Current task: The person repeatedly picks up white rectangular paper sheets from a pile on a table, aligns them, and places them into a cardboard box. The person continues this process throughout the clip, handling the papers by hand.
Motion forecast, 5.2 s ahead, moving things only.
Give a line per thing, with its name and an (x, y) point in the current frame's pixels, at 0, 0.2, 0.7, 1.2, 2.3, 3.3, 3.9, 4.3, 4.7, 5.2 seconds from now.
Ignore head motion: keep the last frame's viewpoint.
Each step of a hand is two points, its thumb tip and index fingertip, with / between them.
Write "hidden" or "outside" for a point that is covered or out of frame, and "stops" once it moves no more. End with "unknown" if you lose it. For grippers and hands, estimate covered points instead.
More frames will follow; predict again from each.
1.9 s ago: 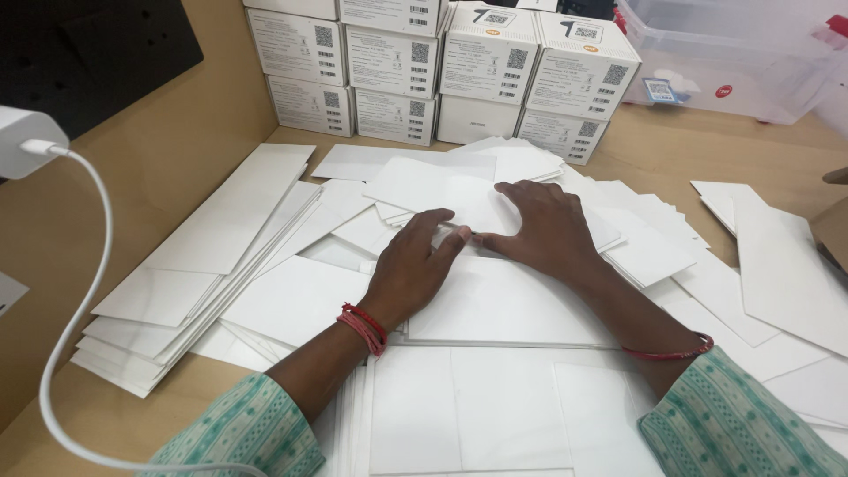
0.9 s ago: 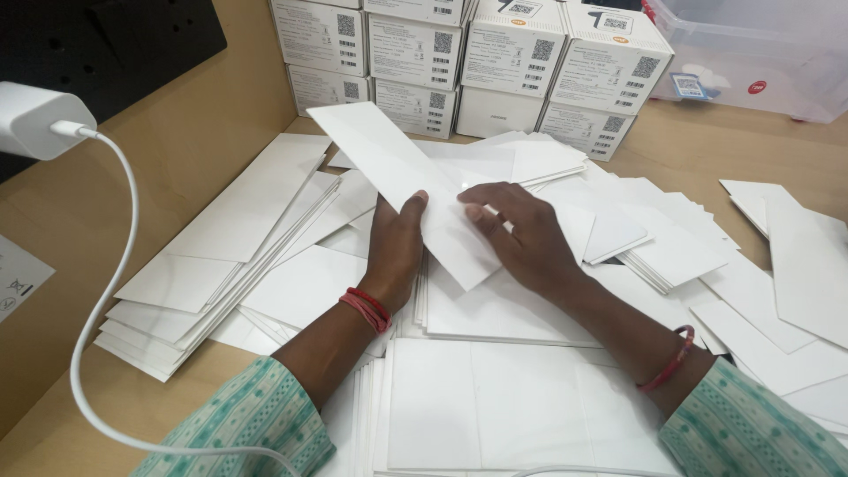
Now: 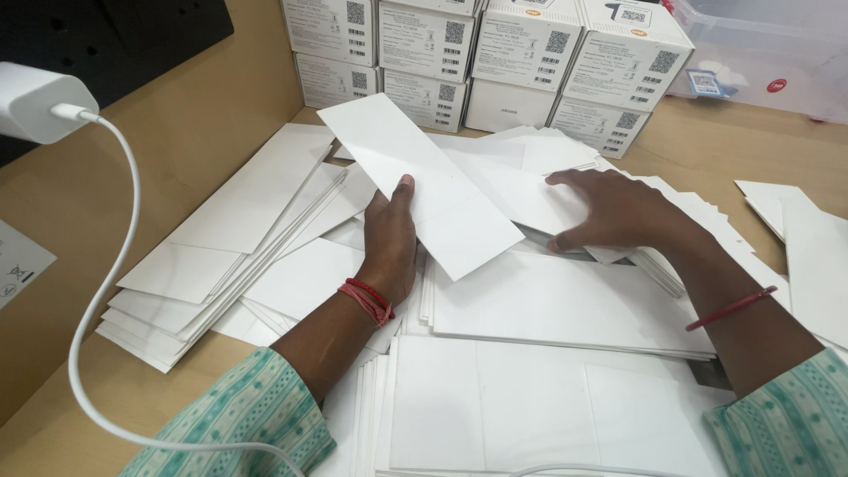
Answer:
stack of white paper sheets: (417, 183) (419, 186) (416, 188) (418, 189) (423, 190) (423, 190) (412, 183) (407, 193) (391, 186) (409, 190)
white paper sheet: (530, 199) (521, 180) (413, 183) (418, 186) (424, 188) (424, 188) (413, 181) hidden hidden hidden
white paper sheet: hidden hidden hidden (495, 169) (496, 181) (488, 172) (483, 142) (416, 184) (389, 181) (402, 184)
left hand: (407, 179)/(416, 178) (407, 176)/(419, 178) (431, 189)/(432, 182) (432, 190)/(429, 183) (429, 188)/(425, 186) (426, 185)/(424, 187) (420, 182)/(424, 182) (418, 171)/(432, 185) (435, 192)/(434, 193) (428, 189)/(428, 193)
right hand: (557, 250)/(553, 183) (541, 205)/(558, 167) (460, 230)/(463, 204) (501, 216)/(505, 175) (504, 218)/(517, 208) (503, 217)/(518, 180) (586, 146)/(576, 165) (505, 210)/(508, 193) (488, 238)/(487, 212) (525, 214)/(537, 177)

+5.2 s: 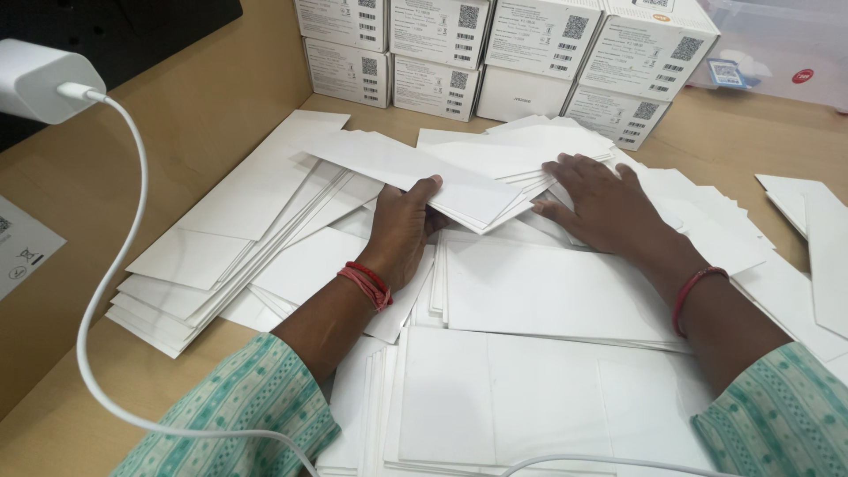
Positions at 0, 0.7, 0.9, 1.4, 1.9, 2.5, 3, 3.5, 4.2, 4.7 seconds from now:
stack of white paper sheets: (417, 179) (419, 181) (414, 178) (413, 177) (415, 166) (419, 169) (499, 200) (503, 216) stops
white paper sheet: (530, 162) (532, 172) (534, 170) (538, 179) (527, 162) (479, 154) (494, 193) (506, 210) (508, 210) hidden
white paper sheet: (265, 175) (265, 175) (265, 175) (265, 175) (265, 175) (265, 175) (265, 175) (267, 173) (359, 144) (502, 205)
left hand: (437, 177)/(437, 182) (434, 175)/(440, 183) (432, 173)/(441, 182) (430, 172)/(435, 183) (423, 169)/(431, 169) (439, 168)/(442, 177) (489, 198)/(489, 206) (316, 177)/(267, 161) (353, 124)/(345, 133) (496, 194)/(450, 167)
right hand: (537, 205)/(550, 167) (546, 194)/(569, 181) (549, 185)/(565, 188) (522, 232)/(544, 173) (597, 165)/(601, 153) (540, 176)/(530, 185) (522, 177)/(504, 188) (516, 186)/(506, 193) (523, 181)/(509, 195) (525, 178)/(508, 193)

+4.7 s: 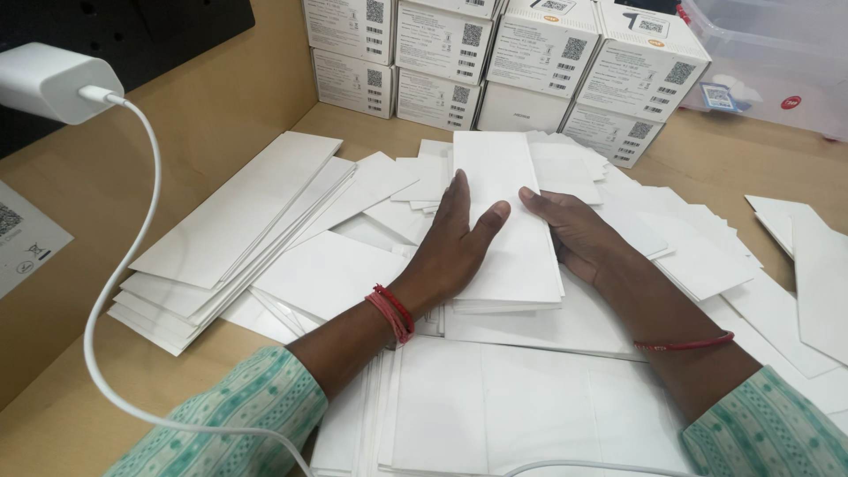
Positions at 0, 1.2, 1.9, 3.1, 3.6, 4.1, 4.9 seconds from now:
white paper sheet: (338, 212) (346, 218) (506, 223) (512, 228) (512, 228) hidden hidden
white paper sheet: hidden hidden (325, 216) (329, 215) (403, 175) (507, 225) (504, 231)
white paper sheet: hidden hidden hidden (244, 206) (244, 206) (244, 206) (279, 211)
left hand: (497, 206)/(454, 178) (405, 214)/(399, 214) (468, 204)/(459, 184) (383, 221)/(378, 210) (364, 121)/(377, 103) (489, 233)/(451, 185) (348, 206)/(316, 173)

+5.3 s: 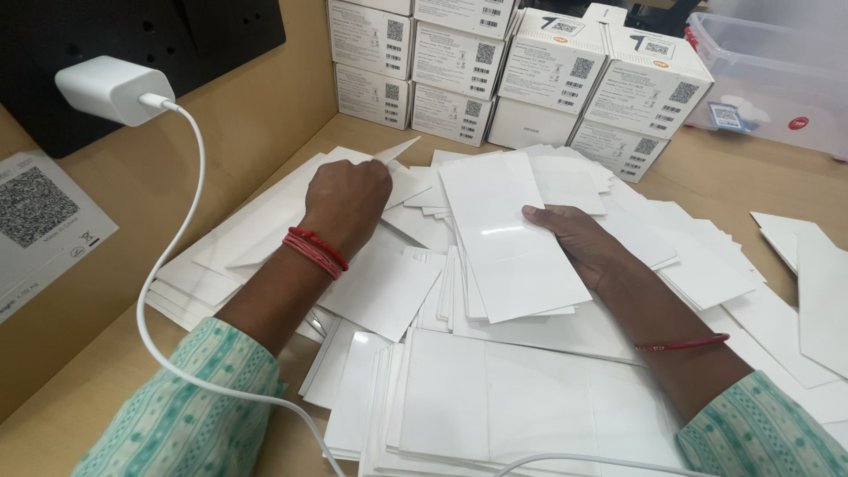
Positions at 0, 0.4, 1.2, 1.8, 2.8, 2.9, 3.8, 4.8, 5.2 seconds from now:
stack of white paper sheets: (510, 235) (515, 240) (514, 235) (521, 221) (532, 133) (526, 132) (507, 184) (494, 204) (505, 204)
white paper sheet: (325, 201) (439, 207) (436, 254) (499, 257) (534, 132) (528, 131) (509, 183) hidden hidden
white paper sheet: hidden hidden (294, 210) (294, 210) (294, 210) (294, 210) (339, 195) (481, 236) (486, 232)
left hand: (365, 196)/(367, 181) (400, 148)/(406, 132) (424, 224)/(404, 193) (470, 228)/(460, 211) (487, 196)/(464, 166) (483, 190)/(466, 170) (372, 183)/(355, 194) (468, 202)/(449, 180) (365, 209)/(333, 169)
right hand: (527, 209)/(511, 219) (526, 207)/(508, 217) (527, 209)/(513, 220) (549, 191)/(533, 195) (503, 197)/(518, 167) (498, 200)/(512, 179) (502, 199)/(511, 189) (498, 200)/(496, 203) (514, 193)/(507, 198)

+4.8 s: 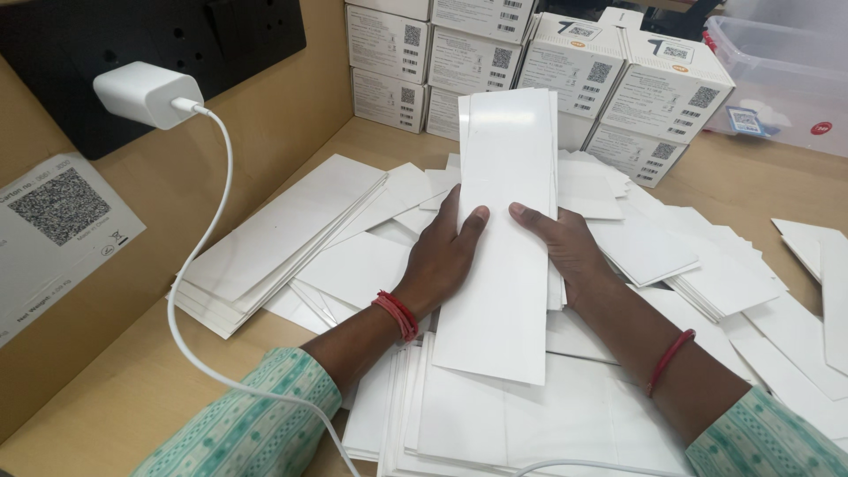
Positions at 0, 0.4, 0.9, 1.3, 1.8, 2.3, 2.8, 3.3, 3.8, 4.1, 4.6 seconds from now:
stack of white paper sheets: (510, 212) (520, 212) (516, 210) (513, 211) (518, 201) (516, 223) (610, 130) (547, 161) (572, 141) (563, 151) (554, 152)
white paper sheet: (498, 245) (503, 241) (500, 243) (499, 244) (507, 220) hidden hidden hidden hidden hidden hidden
white paper sheet: (285, 225) (285, 225) (308, 216) (358, 193) (486, 229) (513, 236) (595, 129) (546, 160) hidden hidden hidden
left hand: (484, 210)/(464, 186) (379, 215)/(348, 174) (359, 228)/(324, 197) (391, 202)/(351, 162) (488, 221)/(470, 203) (498, 256)/(456, 191) (514, 278)/(475, 197) (501, 286)/(484, 232) (500, 284)/(480, 223) (498, 279)/(473, 239) (494, 277)/(469, 247)
right hand: (515, 208)/(512, 210) (531, 201)/(522, 206) (526, 202)/(522, 206) (524, 204)/(520, 207) (534, 191)/(521, 209) (522, 205)/(514, 209) (608, 148)/(614, 119) (527, 210)/(536, 190) (517, 251)/(523, 198) (511, 270)/(520, 214) (584, 382)/(579, 316)

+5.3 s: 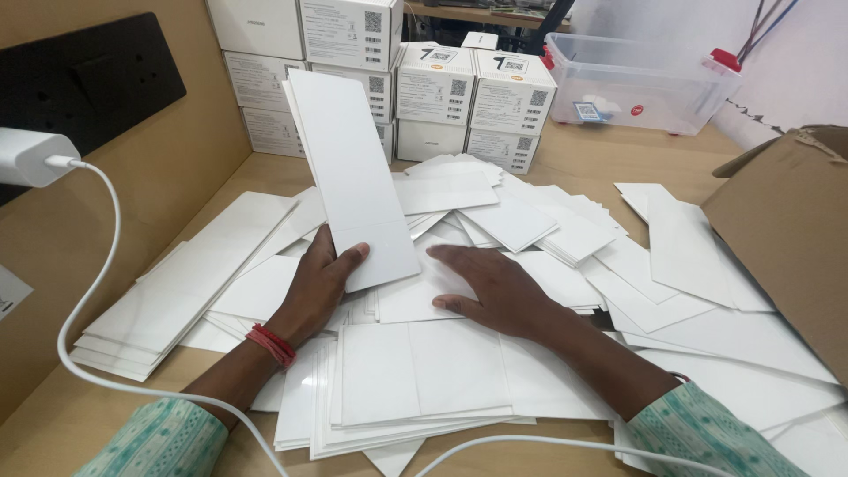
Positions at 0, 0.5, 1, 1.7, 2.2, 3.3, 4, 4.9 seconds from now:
stack of white paper sheets: (352, 183) (608, 175) outside outside outside hidden hidden hidden
white paper sheet: (193, 268) (193, 268) (193, 268) (193, 268) (193, 268) (193, 268) (262, 241) (259, 276)
left hand: (365, 243)/(357, 229) (571, 229)/(576, 220) outside outside outside (400, 247)/(380, 204) (312, 247)/(281, 213) (325, 281)/(314, 228)
right hand: (436, 305)/(432, 250) (605, 289)/(600, 229) outside outside outside (480, 329)/(469, 282) (351, 262)/(350, 235) (345, 293)/(337, 223)

